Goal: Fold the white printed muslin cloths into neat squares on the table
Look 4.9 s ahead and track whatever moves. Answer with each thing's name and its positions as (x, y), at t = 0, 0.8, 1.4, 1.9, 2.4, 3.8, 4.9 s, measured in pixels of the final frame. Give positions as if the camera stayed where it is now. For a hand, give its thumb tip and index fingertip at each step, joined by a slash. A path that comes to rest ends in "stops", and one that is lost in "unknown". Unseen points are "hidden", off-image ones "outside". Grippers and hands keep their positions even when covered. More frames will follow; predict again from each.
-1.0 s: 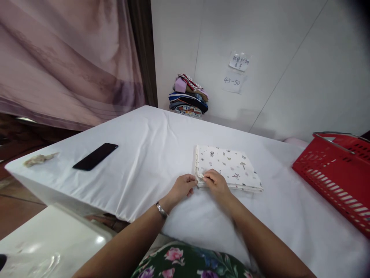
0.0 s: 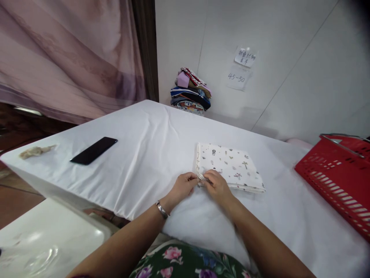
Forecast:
left hand: (199, 180)/(198, 183) (198, 183)/(197, 185) (202, 178)/(196, 184) (201, 179)/(196, 184) (201, 177)/(195, 182) (221, 177)/(223, 176) (222, 181)/(226, 182)
right hand: (203, 180)/(202, 180) (208, 179)/(204, 180) (204, 185)/(201, 183) (261, 189)/(256, 186) (249, 185)/(243, 181) (242, 181)/(238, 177) (244, 185)/(238, 182)

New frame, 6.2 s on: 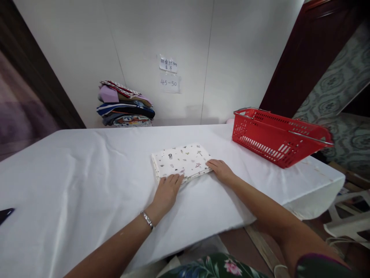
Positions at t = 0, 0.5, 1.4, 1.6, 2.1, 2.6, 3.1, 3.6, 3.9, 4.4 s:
white printed muslin cloth: (182, 162) (185, 166) (185, 173) (187, 170) (186, 180) (183, 181) (184, 180) stops
left hand: (171, 186)/(184, 177) (158, 168)/(170, 151) (177, 214)/(192, 197) (165, 203)/(181, 187) (151, 160)/(152, 150) (160, 163)/(161, 161) (159, 157)/(158, 161) (159, 157)/(158, 160) (174, 165)/(173, 156) (174, 168)/(171, 158)
right hand: (213, 169)/(205, 165) (218, 155)/(208, 147) (220, 153)/(206, 147) (224, 149)/(210, 143) (204, 143)/(198, 135) (191, 154)/(189, 154) (192, 153)/(192, 157) (191, 154)/(191, 155) (191, 154)/(191, 155) (182, 168)/(181, 158)

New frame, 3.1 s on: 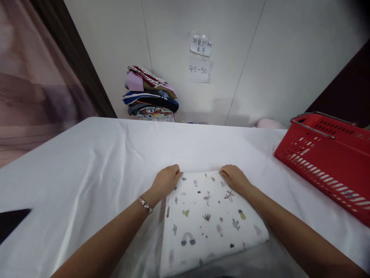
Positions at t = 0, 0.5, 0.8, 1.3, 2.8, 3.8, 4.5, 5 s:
white printed muslin cloth: (208, 212) (207, 209) (207, 212) (205, 210) (206, 215) (196, 175) stops
left hand: (180, 172)/(178, 176) (180, 171)/(178, 173) (198, 191)/(197, 175) (197, 192)/(193, 173) (185, 179)/(194, 171) (175, 205)/(184, 197) (178, 198)/(180, 200) (181, 196)/(178, 198)
right hand: (222, 172)/(221, 176) (220, 171)/(219, 172) (220, 171)/(219, 172) (208, 194)/(206, 175) (232, 185)/(228, 178) (234, 197)/(222, 190) (211, 194)/(205, 193) (208, 192)/(205, 192)

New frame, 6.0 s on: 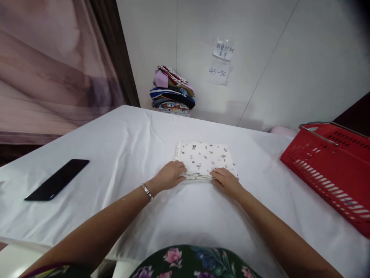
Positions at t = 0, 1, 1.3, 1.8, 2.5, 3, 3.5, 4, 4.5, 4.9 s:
left hand: (184, 177)/(187, 174) (173, 182)/(173, 169) (175, 182)/(173, 171) (175, 181)/(173, 183) (170, 179)/(171, 181) (173, 181)/(173, 176) stops
right hand: (214, 179)/(210, 177) (183, 180)/(181, 174) (182, 179)/(180, 173) (184, 176)/(180, 173) (184, 179)/(179, 175) (181, 180)/(178, 174) (178, 176)/(176, 176) (178, 177)/(175, 174) (180, 173)/(178, 175) (176, 177)/(175, 177)

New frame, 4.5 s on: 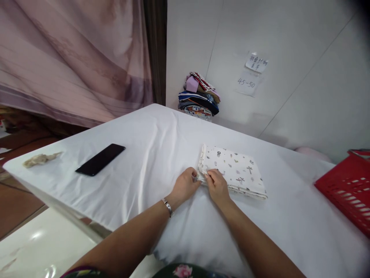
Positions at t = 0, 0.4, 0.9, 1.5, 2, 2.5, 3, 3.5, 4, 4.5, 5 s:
left hand: (199, 181)/(197, 177) (197, 181)/(197, 177) (197, 181)/(197, 179) (197, 182)/(197, 182) (196, 181)/(197, 184) (198, 182)/(202, 171) (201, 180)/(203, 176) stops
right hand: (207, 175)/(204, 176) (203, 178)/(201, 178) (206, 176)/(203, 178) (204, 181)/(201, 178) (207, 179)/(203, 178) (203, 180)/(201, 178) (242, 190)/(236, 186) (267, 198)/(263, 192) (268, 196)/(262, 190) (265, 195)/(259, 189) (270, 192)/(263, 188)

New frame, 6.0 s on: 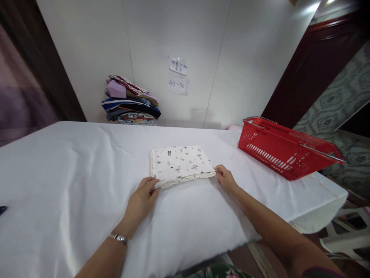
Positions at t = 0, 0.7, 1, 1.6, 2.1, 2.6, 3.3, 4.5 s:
left hand: (158, 187)/(160, 182) (158, 188)/(160, 182) (158, 188)/(160, 182) (158, 189)/(161, 182) (158, 189)/(161, 183) (159, 188)/(160, 183) (199, 176)/(200, 172) (201, 171)/(205, 168)
right hand: (217, 174)/(214, 171) (214, 173)/(212, 170) (214, 172)/(212, 172) (215, 169)/(213, 167) (214, 172)/(211, 167) (211, 169)/(207, 170) (213, 170)/(209, 169) (215, 167)/(211, 165)

